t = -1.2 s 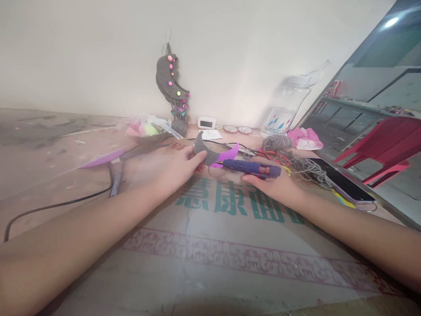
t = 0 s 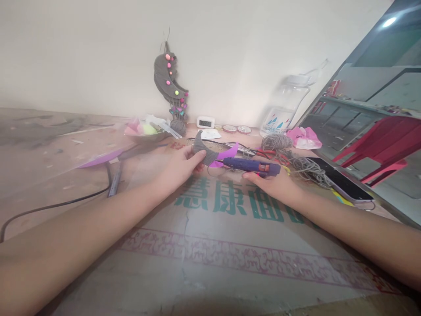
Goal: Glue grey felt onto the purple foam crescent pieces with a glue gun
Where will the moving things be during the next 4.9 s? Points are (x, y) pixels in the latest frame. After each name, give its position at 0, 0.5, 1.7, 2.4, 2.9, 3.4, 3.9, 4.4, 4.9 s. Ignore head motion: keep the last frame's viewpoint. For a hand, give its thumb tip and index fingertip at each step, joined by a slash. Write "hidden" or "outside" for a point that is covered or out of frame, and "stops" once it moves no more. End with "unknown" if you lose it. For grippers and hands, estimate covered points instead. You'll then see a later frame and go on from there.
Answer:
dark blue glue gun: (253, 167) (253, 167) (255, 162) (261, 155) (266, 108) (226, 127) stops
purple and grey foam crescent: (212, 158) (213, 158) (213, 160) (215, 161) (217, 162) (216, 156) (210, 149) (213, 156) (221, 165)
grey yarn strand: hidden hidden hidden hidden hidden hidden hidden (210, 172) (222, 166)
left hand: (207, 152)/(205, 159) (207, 152)/(206, 159) (208, 153)/(204, 161) (209, 155)/(205, 161) (210, 155)/(208, 162) (209, 153)/(207, 159) (207, 152)/(208, 157) (208, 157)/(208, 156) (219, 170)/(217, 161)
right hand: (242, 174)/(249, 171) (241, 174)/(248, 170) (242, 169)/(247, 163) (250, 160)/(252, 160) (262, 112)/(254, 125) (224, 132)/(230, 135) (227, 161)/(221, 152) (216, 178)/(214, 183) (230, 156)/(228, 165)

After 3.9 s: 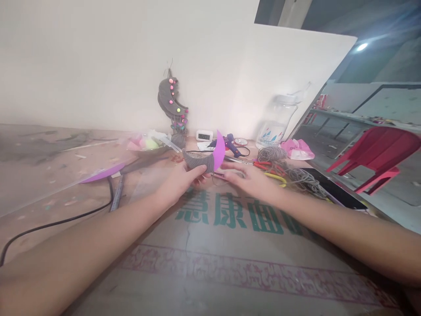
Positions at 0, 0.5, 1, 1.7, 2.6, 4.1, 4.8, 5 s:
purple and grey foam crescent: (210, 163) (213, 170) (220, 178) (220, 180) (220, 187) (210, 170) (221, 175) (222, 175)
grey yarn strand: hidden (210, 186) (222, 179) (236, 170) (233, 177) hidden hidden hidden
left hand: (207, 166)/(208, 171) (208, 170)/(207, 170) (218, 183)/(217, 174) (219, 186)/(217, 180) (214, 180)/(218, 181) (198, 162)/(197, 151) (211, 171)/(209, 181) (211, 172)/(209, 180)
right hand: (226, 174)/(220, 165) (215, 191)/(214, 196) (229, 170)/(226, 178) (238, 170)/(239, 174) (235, 171)/(237, 174) (229, 184)/(220, 179) (232, 169)/(229, 175) (231, 170)/(228, 174)

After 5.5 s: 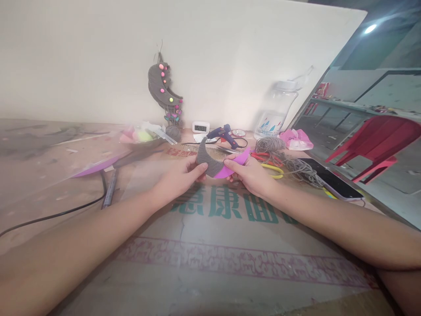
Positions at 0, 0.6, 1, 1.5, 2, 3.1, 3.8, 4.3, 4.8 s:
purple and grey foam crescent: (218, 169) (218, 168) (219, 165) (219, 164) (219, 164) (210, 154) (218, 167) (204, 166) (198, 166)
grey yarn strand: hidden hidden hidden hidden hidden (216, 175) (219, 167) (222, 160) (237, 177)
left hand: (207, 165)/(207, 172) (208, 165)/(204, 175) (208, 163)/(205, 173) (207, 164)/(202, 176) (209, 167)/(203, 178) (199, 155)/(198, 170) (204, 159)/(202, 174) (196, 152)/(193, 169) (195, 150)/(192, 165)
right hand: (225, 162)/(225, 165) (220, 169)/(219, 177) (217, 174)/(218, 180) (218, 170)/(219, 180) (217, 174)/(219, 182) (217, 173)/(219, 177) (228, 173)/(229, 171) (228, 165)/(228, 161) (242, 166)/(242, 169)

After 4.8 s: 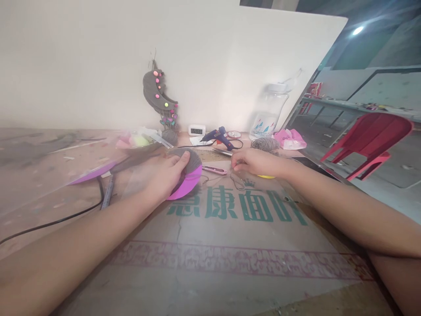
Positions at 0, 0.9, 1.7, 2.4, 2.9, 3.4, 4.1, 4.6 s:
dark blue glue gun: (218, 135) (218, 135) (218, 135) (218, 135) (218, 135) (218, 133) (242, 143) (236, 169)
grey yarn strand: (233, 178) (210, 213) (212, 209) (217, 212) stops
right hand: (237, 167)/(237, 170) (262, 148)/(257, 150) (263, 129)/(262, 130) (296, 133)/(287, 126) (236, 145)/(233, 138) (221, 146)/(223, 141) (233, 155)/(233, 156) (229, 178)/(229, 180)

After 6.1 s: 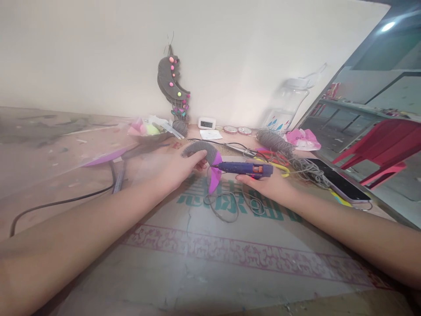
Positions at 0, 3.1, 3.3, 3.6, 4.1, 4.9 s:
dark blue glue gun: (247, 169) (256, 159) (260, 154) (273, 133) (231, 124) (229, 128)
purple and grey foam crescent: (214, 157) (215, 159) (216, 159) (216, 160) (216, 159) (209, 148)
left hand: (207, 152)/(208, 156) (207, 153)/(206, 160) (207, 153)/(206, 159) (208, 153)/(207, 162) (208, 153)/(207, 163) (201, 144)/(201, 149)
right hand: (236, 177)/(241, 175) (243, 164)/(246, 159) (249, 159)/(249, 162) (260, 140)/(254, 148) (230, 128)/(231, 130) (228, 160)/(232, 167)

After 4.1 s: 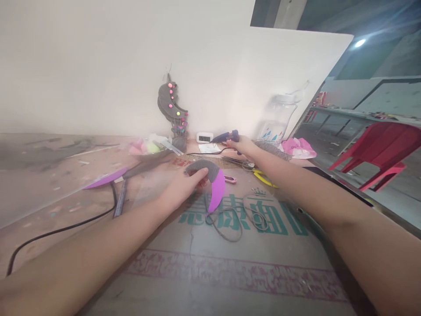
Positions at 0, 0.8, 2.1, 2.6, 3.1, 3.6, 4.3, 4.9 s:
purple and grey foam crescent: (216, 175) (208, 164) (207, 165) (213, 174) (217, 179) (217, 180) (222, 187) (224, 178)
grey yarn strand: (229, 226) (227, 220) (219, 202) (233, 173) (233, 171) (226, 178) (228, 177) (232, 169)
left hand: (208, 169)/(207, 179) (200, 161)/(200, 165) (197, 162)/(199, 165) (205, 170)/(206, 174) (209, 175)/(210, 179) (210, 175)/(209, 182) (215, 182)/(215, 186) (216, 172)/(212, 186)
right hand: (227, 142)/(228, 143) (227, 176)/(231, 181) (225, 201)/(222, 203) (236, 171)/(235, 171) (233, 173)/(227, 157) (228, 181)/(228, 181) (229, 176)/(229, 179) (237, 166)/(233, 157)

